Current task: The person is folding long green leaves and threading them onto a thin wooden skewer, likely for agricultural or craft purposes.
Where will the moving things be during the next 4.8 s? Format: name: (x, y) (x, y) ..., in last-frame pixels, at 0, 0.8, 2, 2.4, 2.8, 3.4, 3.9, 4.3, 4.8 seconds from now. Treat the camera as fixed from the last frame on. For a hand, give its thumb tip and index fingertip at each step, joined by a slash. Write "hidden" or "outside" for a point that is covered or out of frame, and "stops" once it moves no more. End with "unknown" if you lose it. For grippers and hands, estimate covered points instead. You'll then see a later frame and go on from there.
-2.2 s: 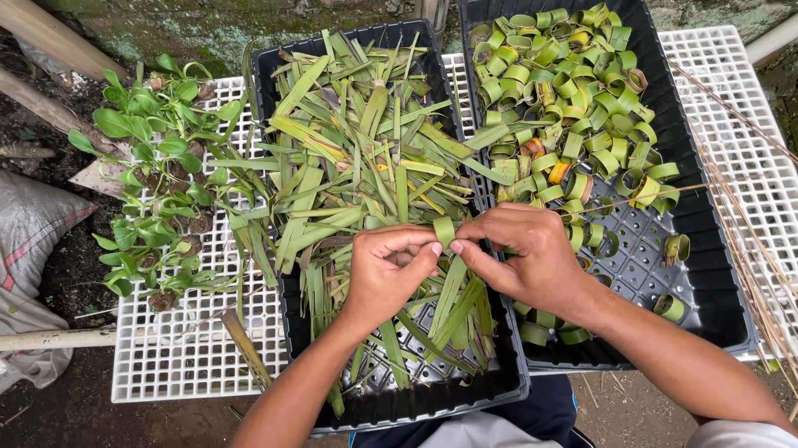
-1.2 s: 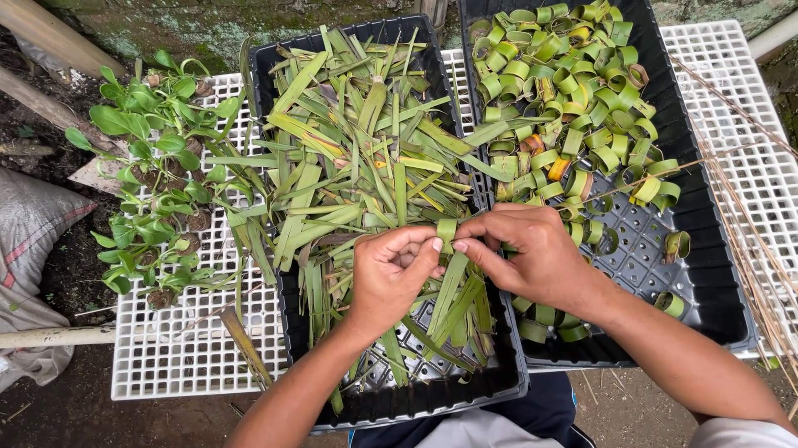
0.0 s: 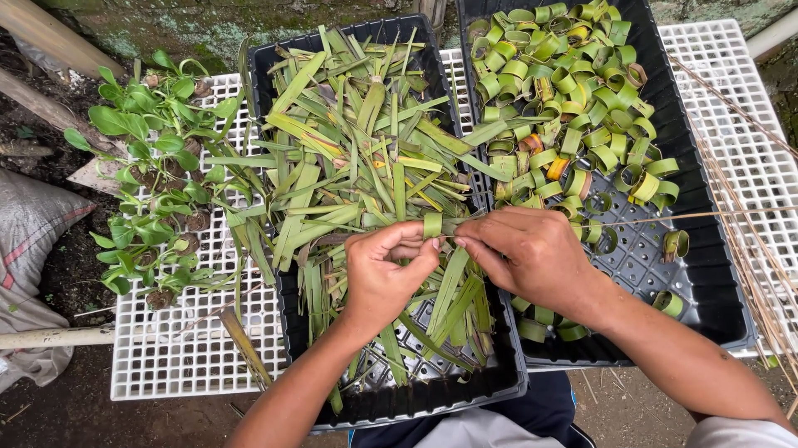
thin wooden skewer: (630, 221) (612, 201) (579, 200) stops
rolled green leaf ring: (433, 225) (435, 284) hidden hidden hidden hidden hidden hidden hidden
green leaf strip: hidden hidden hidden (330, 215) (329, 198) (405, 258) (450, 248) (451, 239) (437, 269)
left hand: (436, 242)/(438, 228) (434, 303)/(441, 292) (399, 340)/(413, 310) (348, 219)/(347, 206) (312, 188)/(310, 177) (395, 246)/(389, 241) (406, 227)/(401, 197) (443, 284)/(457, 299) (432, 255)/(433, 252)
right hand: (461, 234)/(456, 239) (483, 276)/(467, 273) (575, 326)/(555, 336) (556, 341)/(526, 334) (523, 332)/(505, 318) (456, 302)/(443, 239) (449, 258)/(465, 230) (456, 248)/(456, 251) (442, 286)/(434, 293)

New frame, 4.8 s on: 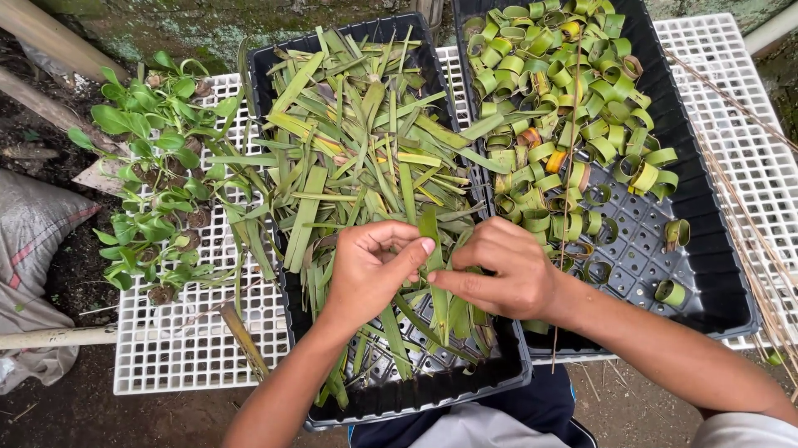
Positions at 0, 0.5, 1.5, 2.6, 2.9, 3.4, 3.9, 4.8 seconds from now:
green leaf strip: (434, 259) (429, 246) (466, 254) (470, 256) (448, 247) (427, 271) (435, 257) (468, 266)
left hand: (429, 246)/(430, 244) (421, 231)/(421, 231) (458, 282)/(460, 273) (466, 286)/(466, 278) (423, 235)/(425, 231) (418, 244)/(423, 212) (424, 237)/(416, 231) (444, 258)/(461, 260)
right hand: (438, 275)/(431, 282) (446, 283)/(451, 275) (485, 222)/(496, 220) (480, 212)/(487, 213) (470, 263)/(479, 274) (445, 314)/(439, 321) (446, 279)/(436, 269) (467, 269)/(471, 227)

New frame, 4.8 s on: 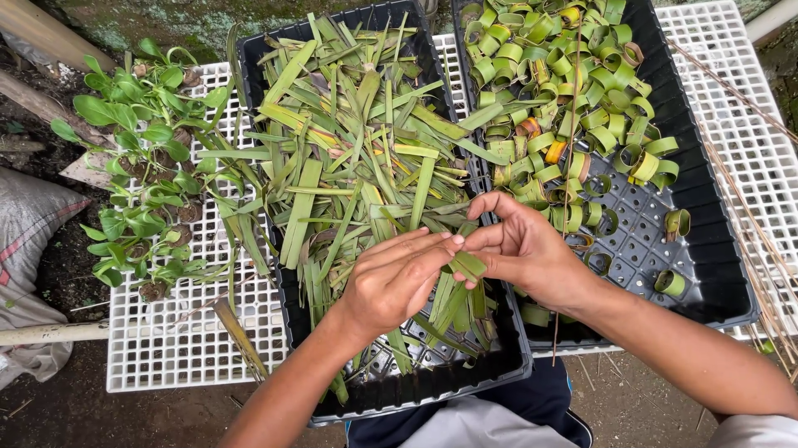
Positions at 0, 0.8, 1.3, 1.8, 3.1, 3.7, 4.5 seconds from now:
thin wooden skewer: (567, 180) (567, 180) (567, 180) (570, 203) (615, 252) (614, 268) (608, 222)
green leaf strip: (466, 259) (443, 239) (418, 232) (434, 236) (436, 230) (430, 229) (448, 230)
left hand: (442, 252)/(459, 253) (447, 257)/(446, 251) (432, 248)/(435, 237) (441, 252)/(446, 242) (435, 245)/(444, 230) (429, 243)/(436, 226) (433, 239)/(441, 237)
right hand: (465, 262)/(469, 219) (456, 261)/(481, 232) (474, 281)/(481, 246) (569, 346)/(543, 348) (461, 238)/(455, 241) (454, 242)/(446, 242) (459, 240)/(456, 234)

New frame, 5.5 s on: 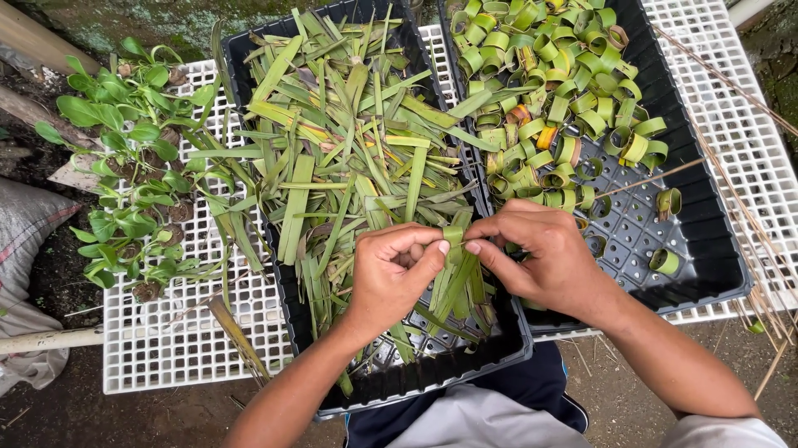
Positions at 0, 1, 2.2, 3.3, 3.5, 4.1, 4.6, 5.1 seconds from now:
thin wooden skewer: (605, 195) (628, 214) (731, 413) (613, 180) (578, 156) stops
green leaf strip: (453, 239) (457, 236) (514, 261) hidden hidden hidden hidden hidden
green leaf strip: hidden hidden hidden (464, 73) (450, 95) (437, 162) (454, 184) (460, 185)
left hand: (441, 243)/(449, 245) (455, 252)/(464, 229) (505, 304)/(521, 256) (457, 70)/(460, 60) (442, 89)/(446, 82) (433, 160)/(431, 147) (442, 168)/(454, 149) (445, 180)/(465, 171)
right hand: (469, 241)/(463, 239) (474, 236)/(473, 244) (576, 354)/(572, 347) (570, 333)/(546, 327) (538, 325)/(525, 343) (452, 208)/(447, 206) (461, 193)/(454, 174) (463, 196)/(473, 166)

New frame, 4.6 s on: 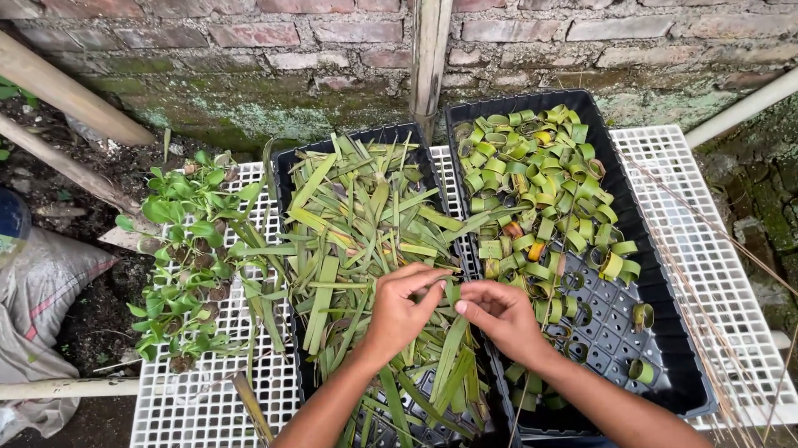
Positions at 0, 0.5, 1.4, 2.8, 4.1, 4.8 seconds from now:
thin wooden skewer: (549, 299) (549, 299) (549, 299) (560, 272) (577, 431) outside
green leaf strip: (453, 299) (459, 297) (460, 303) (443, 289) (439, 386) outside
left hand: (443, 285)/(454, 272) (446, 292)/(463, 286) (447, 297)/(458, 293) (446, 297)/(450, 293) (445, 401)/(449, 389) outside
right hand: (459, 305)/(453, 288) (461, 306)/(469, 281) (469, 298)/(474, 284) (508, 436)/(508, 433) outside outside

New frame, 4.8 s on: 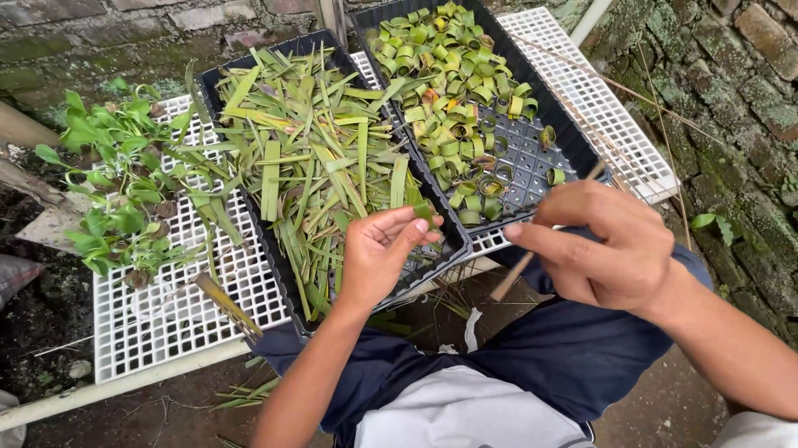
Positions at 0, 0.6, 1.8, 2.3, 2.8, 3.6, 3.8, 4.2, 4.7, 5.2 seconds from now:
thin wooden skewer: (549, 230) (608, 230) (523, 212) (515, 164) (528, 105) (491, 79) (491, 96) (515, 114) (524, 101) (528, 98)
green leaf strip: (424, 213) (414, 211) (408, 175) (401, 173) (404, 158) (367, 132) (366, 135) (381, 154) (402, 152) (414, 160)
left hand: (425, 225)/(433, 210) (416, 223)/(415, 208) (401, 185)/(410, 172) (394, 184)/(399, 169) (400, 174)/(404, 162) (369, 149)/(364, 143) (365, 152)/(362, 148) (382, 170)/(381, 167) (401, 166)/(400, 161) (412, 175)/(413, 170)
right hand: (555, 227)/(510, 230) (470, 228)/(444, 216) (423, 184)/(417, 191) (414, 174)/(407, 174) (413, 152)/(405, 157) (373, 131)/(372, 131) (374, 139)/(377, 129) (388, 150)/(386, 150) (414, 146)/(407, 150) (422, 147)/(416, 149)

